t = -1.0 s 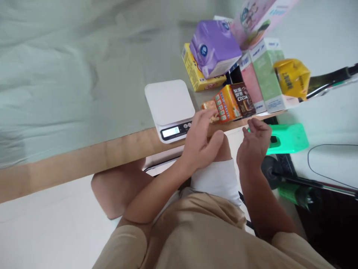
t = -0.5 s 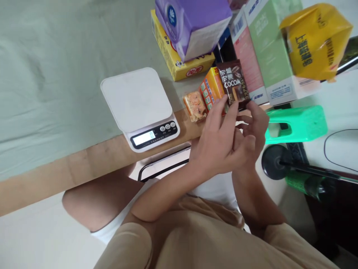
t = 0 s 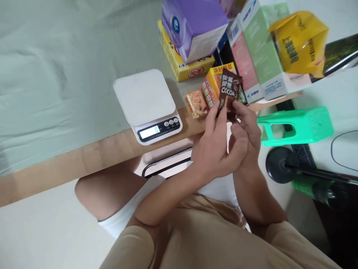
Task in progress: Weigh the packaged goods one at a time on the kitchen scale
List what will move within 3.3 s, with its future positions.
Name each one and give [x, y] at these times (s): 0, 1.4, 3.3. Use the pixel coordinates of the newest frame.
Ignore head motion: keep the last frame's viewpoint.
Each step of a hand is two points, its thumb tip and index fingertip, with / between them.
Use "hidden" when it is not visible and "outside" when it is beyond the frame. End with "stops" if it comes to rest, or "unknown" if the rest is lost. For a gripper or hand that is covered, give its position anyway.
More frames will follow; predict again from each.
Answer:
brown cocoa biscuit packet: [229, 92] [137, 104] [138, 102]
left hand: [245, 140]/[230, 104] [107, 146]/[110, 160] [135, 118]/[156, 115]

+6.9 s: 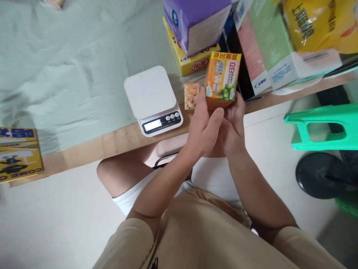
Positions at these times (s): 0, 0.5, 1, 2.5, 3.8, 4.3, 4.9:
orange laundry soap pack: [223, 79] [217, 71] [134, 76] [135, 83] [126, 88] [10, 134] [9, 155]
left hand: [220, 108]/[213, 83] [237, 173]/[208, 92] unknown
right hand: [219, 118]/[230, 89] [217, 136]/[235, 81] [135, 115]/[133, 75] [233, 106]/[222, 119] [135, 117]/[131, 85] [18, 177]/[25, 130] [24, 181]/[22, 157]

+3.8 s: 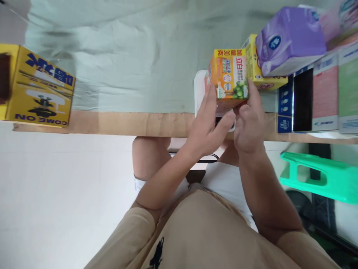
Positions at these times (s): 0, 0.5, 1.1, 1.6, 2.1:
orange laundry soap pack: [228, 78] [105, 73] [64, 92] [57, 92] [48, 93]
left hand: [236, 114]/[225, 79] [55, 90]/[93, 81] [5, 121]/[19, 104] outside outside
right hand: [237, 107]/[241, 78] [118, 121]/[127, 76] [77, 126]/[77, 100] [59, 110]/[70, 96] [47, 111]/[58, 98]

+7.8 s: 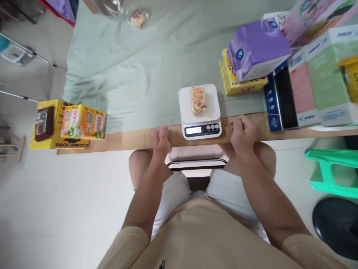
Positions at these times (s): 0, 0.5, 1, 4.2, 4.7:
yellow soap packet: [351, 78] [351, 78] [351, 78] [339, 79] [200, 102]
right hand: [235, 119]/[229, 125] [236, 119]/[229, 125] [234, 115]/[229, 119] [327, 138]/[335, 94] [209, 115]/[200, 104]

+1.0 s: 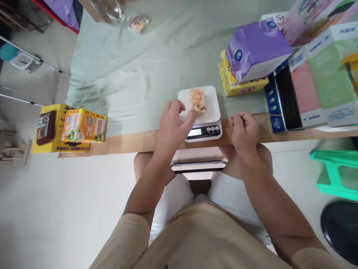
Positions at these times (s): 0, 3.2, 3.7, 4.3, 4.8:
yellow soap packet: [354, 71] [347, 78] [200, 104] stops
left hand: [190, 112]/[184, 115] outside/[318, 109] [196, 117]/[200, 101] [184, 110]/[185, 107] [179, 120]/[164, 129]
right hand: [236, 117]/[230, 121] [335, 141]/[343, 94] [209, 117]/[200, 106] [231, 104]/[219, 101] [243, 110]/[232, 114]

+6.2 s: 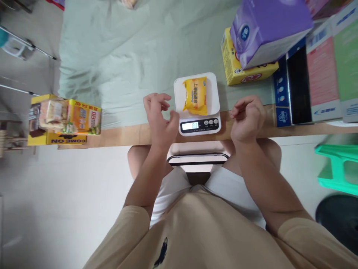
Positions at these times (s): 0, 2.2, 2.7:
green and white toothpaste box: [348, 64] [348, 64] outside
left hand: [180, 104]/[172, 98] [292, 139]/[291, 116] outside

